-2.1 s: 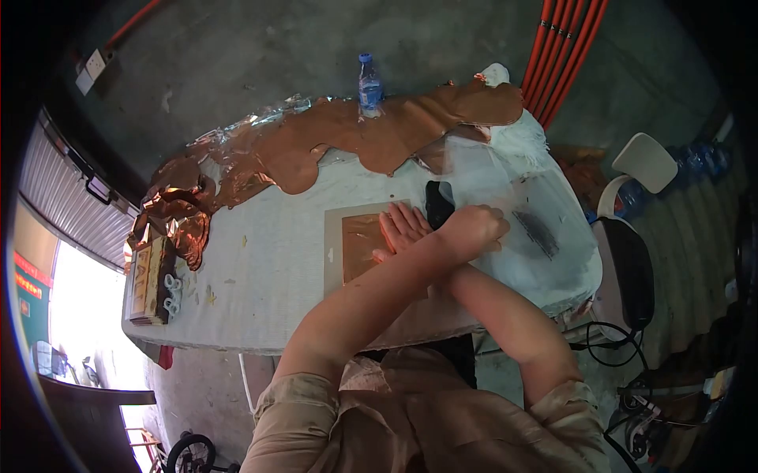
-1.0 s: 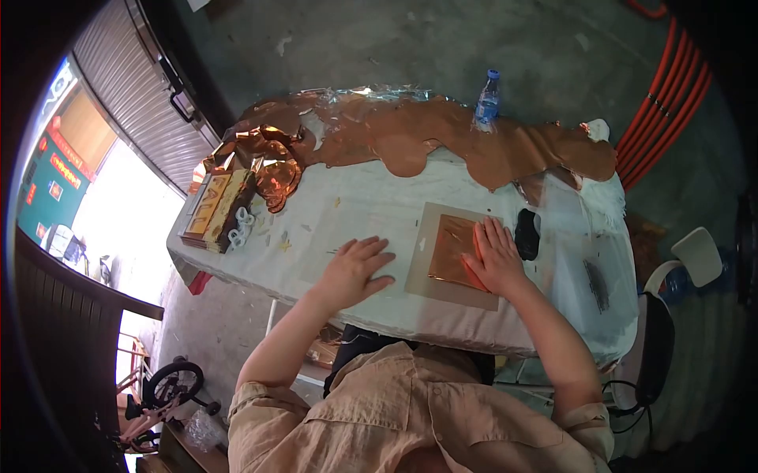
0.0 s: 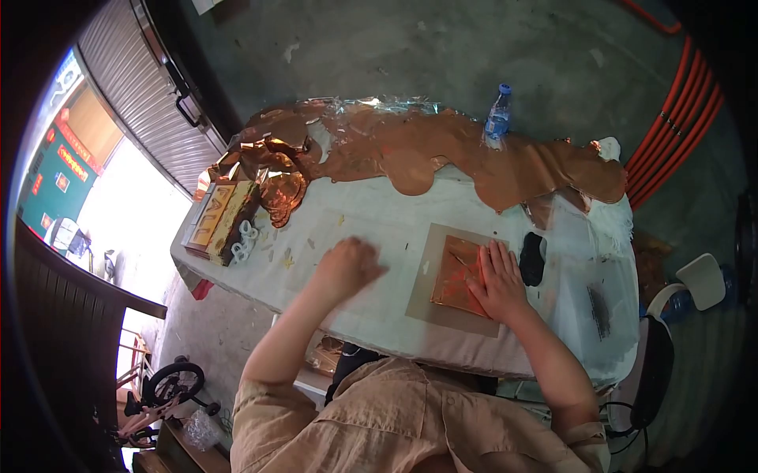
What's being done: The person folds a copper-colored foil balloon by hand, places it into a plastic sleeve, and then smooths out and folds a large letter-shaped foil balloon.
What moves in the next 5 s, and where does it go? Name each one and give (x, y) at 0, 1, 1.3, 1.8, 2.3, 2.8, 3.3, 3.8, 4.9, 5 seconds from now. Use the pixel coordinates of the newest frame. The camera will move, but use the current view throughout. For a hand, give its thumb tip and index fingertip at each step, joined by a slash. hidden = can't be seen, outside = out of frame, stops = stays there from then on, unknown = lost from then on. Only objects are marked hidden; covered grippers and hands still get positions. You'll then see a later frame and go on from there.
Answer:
folded copper foil balloon on backing card: (459, 278) (459, 278) (459, 278) (459, 278) (460, 276) (441, 274) stops
left hand: (381, 274)/(373, 256) (330, 240)/(321, 220) (354, 253)/(347, 221) (415, 256)/(415, 239) (436, 238)/(423, 252) (391, 255)/(382, 247) (390, 260)/(387, 246) (386, 253)/(387, 242) (385, 278)/(381, 275) (390, 280)/(385, 277)

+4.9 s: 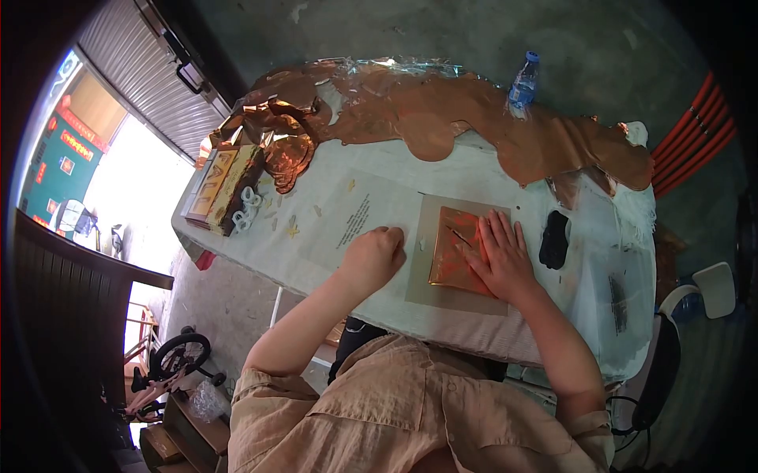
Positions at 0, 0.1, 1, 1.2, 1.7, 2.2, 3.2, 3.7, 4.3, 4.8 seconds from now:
clear plastic sleeve with printed warning: (361, 228) (363, 230) (366, 237) (370, 239) (370, 236) (371, 241) (379, 241) (385, 241) (399, 237) (400, 238)
left hand: (398, 251)/(394, 247) (404, 254)/(399, 250) (413, 257)/(407, 248) (418, 260)/(412, 249) (408, 257)/(409, 241) (420, 259)/(415, 243) (425, 265)/(422, 232) (426, 268)/(430, 235) (442, 294)/(459, 229) (439, 294)/(457, 231)

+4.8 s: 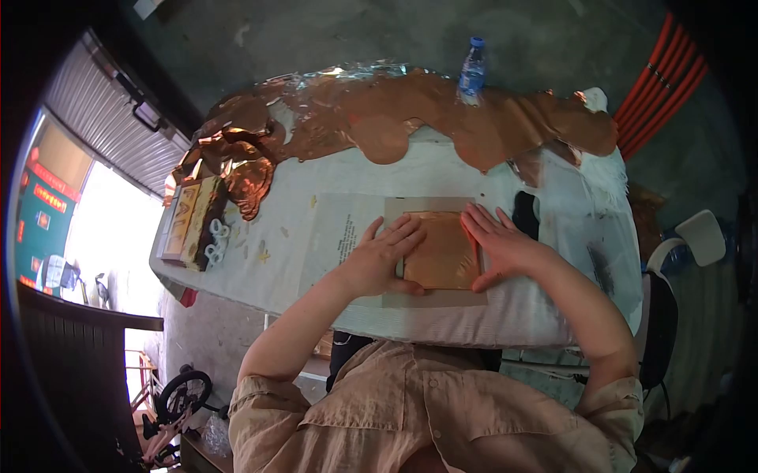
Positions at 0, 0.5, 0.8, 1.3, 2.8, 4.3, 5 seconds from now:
folded copper foil balloon on backing card: (438, 251) (438, 250) (438, 250) (438, 250) (386, 259) (374, 262) (354, 264)
clear plastic sleeve with printed warning: (366, 246) (362, 248) (363, 248) (363, 250) (358, 256) hidden (346, 262)
left hand: (415, 294)/(422, 229) (391, 262)/(387, 240) (390, 260)/(392, 248) (394, 256)/(386, 252) (397, 296)/(395, 243) unknown

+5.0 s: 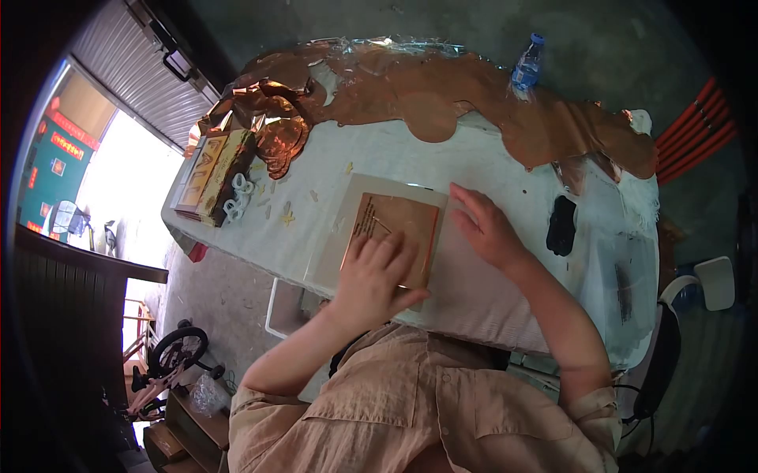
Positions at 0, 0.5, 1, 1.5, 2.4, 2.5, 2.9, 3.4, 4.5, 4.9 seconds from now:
folded copper foil balloon on backing card: (390, 241) (416, 219) (408, 218) (405, 212) (418, 207) (415, 209) (410, 211) (409, 214) stops
clear plastic sleeve with printed warning: (380, 238) (413, 216) (406, 216) (404, 210) (417, 206) (414, 208) (409, 209) (408, 211) (403, 214) (402, 215)
left hand: (424, 297)/(416, 246) (404, 293)/(417, 268) (423, 307)/(432, 278) (422, 307)/(430, 280) (444, 244)/(447, 233) (442, 244)/(445, 233) (438, 240)/(439, 234) (442, 251)/(451, 235) (385, 247)/(395, 222) (380, 246)/(389, 216)
right hand: (449, 219)/(451, 184) (480, 254)/(481, 241) (444, 260)/(447, 259) (442, 258)/(442, 253) (589, 213)/(591, 219) (586, 211)/(591, 215) (585, 258)/(589, 257) (492, 275)/(501, 278) (469, 238)/(469, 230) (437, 259)/(436, 254)

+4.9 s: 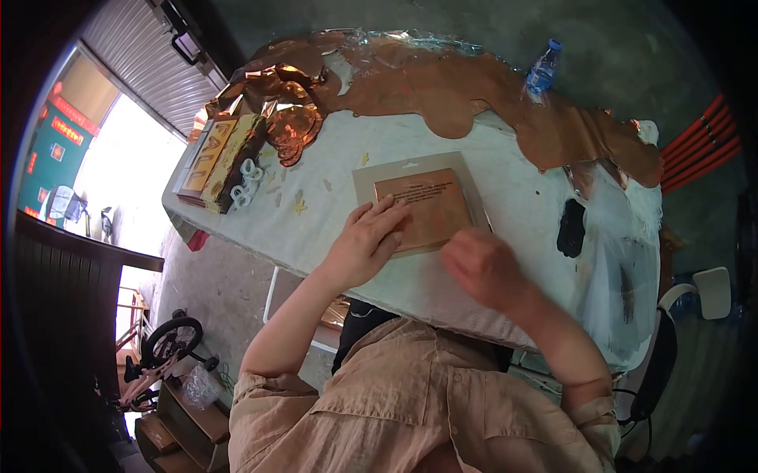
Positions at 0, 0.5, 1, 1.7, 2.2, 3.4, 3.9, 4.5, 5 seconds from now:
folded copper foil balloon on backing card: (423, 212) (422, 212) (420, 216) (420, 217) (422, 216) (423, 216) (424, 221) (419, 232) (416, 229)
clear plastic sleeve with printed warning: (420, 209) (419, 210) (417, 212) (417, 214) (420, 213) (421, 212) (423, 217) (417, 228) (413, 225)
left hand: (396, 239)/(407, 209) (392, 241)/(403, 213) (388, 248)/(395, 223) (391, 249)/(394, 228) (387, 249)/(395, 223) (390, 250)/(396, 225) (389, 298)/(398, 275) (378, 284)/(379, 280) (373, 278)/(354, 275)
right hand: (455, 255)/(454, 250) (401, 282)/(403, 275) (391, 288)/(391, 281) (467, 265)/(466, 257) (394, 287)/(394, 281) (588, 190)/(588, 184) (531, 282)/(535, 279) (486, 242)/(487, 238) (478, 237)/(482, 220)

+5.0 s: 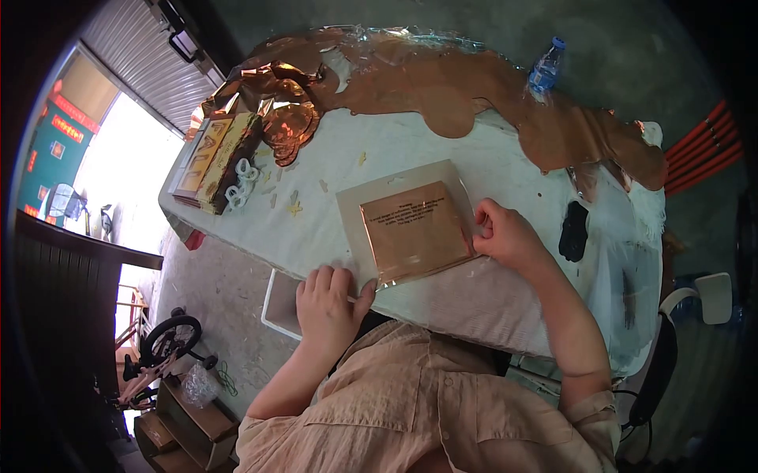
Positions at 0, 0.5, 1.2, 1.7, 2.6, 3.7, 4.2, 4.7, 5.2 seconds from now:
folded copper foil balloon on backing card: (413, 232) (402, 237) (407, 203) (351, 216) (321, 314) hidden hidden hidden hidden
clear plastic sleeve with printed warning: (411, 228) (398, 230) (406, 197) (349, 208) (321, 313) hidden hidden hidden hidden
large letter-shaped copper foil balloon: (269, 91) (269, 91) (269, 91) (269, 91) (269, 91) (262, 96) (242, 72) (385, 194) (422, 215)
left hand: (369, 283)/(349, 279) (357, 306)/(352, 307) (341, 227)/(342, 225) (317, 271)/(325, 248) (296, 323)/(294, 327) (305, 133)/(297, 136) (269, 70)/(268, 73) (473, 299)/(475, 286) (372, 249)/(363, 216)
right hand: (478, 240)/(482, 223) (470, 239)/(470, 225) (471, 231)/(466, 222) (430, 246)/(419, 240) (399, 255)/(393, 245) (426, 154)/(429, 138) (427, 154)/(429, 138) (456, 140)/(462, 126) (470, 181)/(477, 159)

